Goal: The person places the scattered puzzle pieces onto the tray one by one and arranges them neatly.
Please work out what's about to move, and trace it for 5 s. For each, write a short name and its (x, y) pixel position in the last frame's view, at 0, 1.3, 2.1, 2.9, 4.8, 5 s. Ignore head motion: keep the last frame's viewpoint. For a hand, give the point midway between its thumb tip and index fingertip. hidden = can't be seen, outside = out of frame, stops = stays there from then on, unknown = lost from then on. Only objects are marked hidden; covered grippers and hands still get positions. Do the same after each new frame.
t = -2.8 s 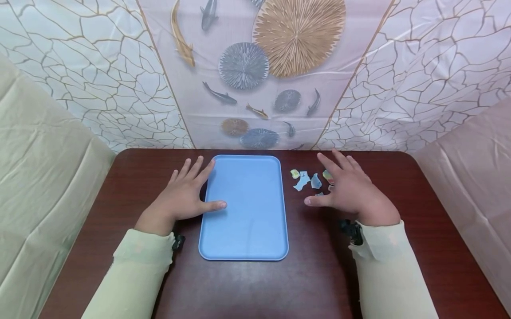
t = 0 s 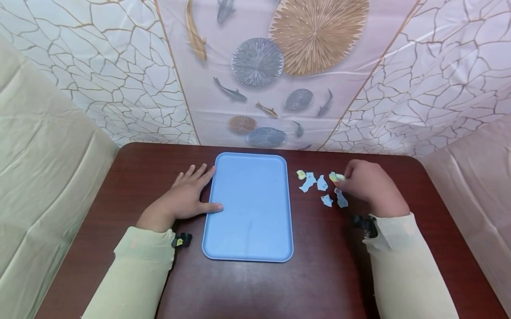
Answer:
curved light blue puzzle piece with yellow tip: (339, 177) (242, 172) (225, 161) (229, 170) stops
right hand: (347, 183) (251, 176) (232, 166) (251, 162) (353, 173) (354, 173)

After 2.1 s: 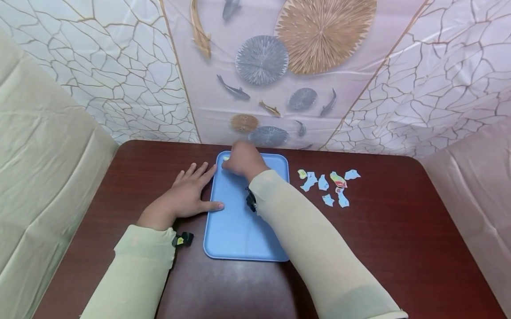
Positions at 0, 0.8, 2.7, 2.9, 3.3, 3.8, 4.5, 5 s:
plain light blue jagged puzzle piece: (352, 175) (352, 175) (352, 175) (350, 176) (350, 176) (350, 175) (327, 164) (299, 159)
right hand: (234, 165) (253, 161) (354, 173) (355, 173) (355, 177) (356, 176) (335, 166) (307, 160)

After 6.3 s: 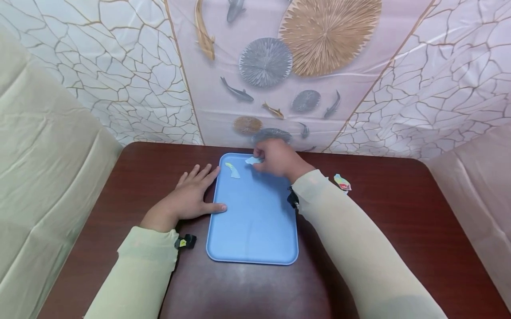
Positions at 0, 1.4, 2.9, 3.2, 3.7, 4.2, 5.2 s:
plain light blue jagged puzzle piece: (253, 160) (245, 168) stops
light blue puzzle piece with red spot: (347, 201) (347, 201) (347, 201) (347, 201) (347, 202) (345, 198) (342, 179)
right hand: (260, 162) (255, 168) (338, 173) (349, 184) (351, 200) (351, 204) (348, 184)

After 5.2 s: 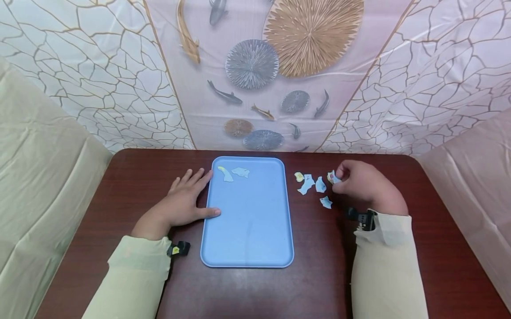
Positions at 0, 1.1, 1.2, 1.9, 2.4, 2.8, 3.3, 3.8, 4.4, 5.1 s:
light blue puzzle piece with red spot: (335, 178) (277, 156) (274, 157) (258, 164) (256, 168) stops
right hand: (341, 183) (283, 159) (279, 160) (265, 168) (263, 172) (264, 174) (264, 174) (265, 169) (293, 161) (339, 169)

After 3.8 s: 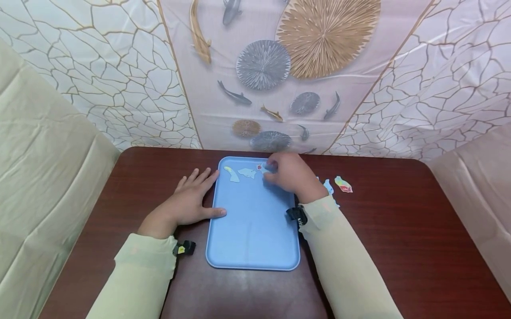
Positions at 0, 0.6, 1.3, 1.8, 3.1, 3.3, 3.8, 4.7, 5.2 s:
yellow, green and red puzzle piece: (343, 184) (343, 184) (343, 184) (340, 181) (338, 174) (335, 169) (316, 162) (284, 170) (280, 172)
right hand: (272, 170) (301, 163) (347, 172) (347, 183) (345, 180) (341, 174) (322, 168) (290, 173) (286, 176)

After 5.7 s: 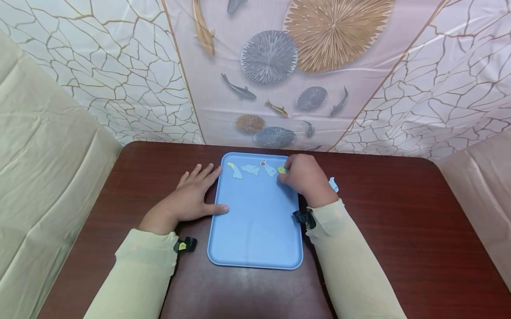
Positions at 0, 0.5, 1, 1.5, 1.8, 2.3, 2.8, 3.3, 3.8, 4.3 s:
small light blue star-like puzzle piece: (338, 204) (338, 204) (338, 204) (338, 204) (338, 204) hidden hidden hidden hidden (257, 178)
right hand: (289, 175) (290, 178) (291, 174) (323, 174) (339, 186) (337, 193) (338, 191) (333, 177) (292, 171) (259, 176)

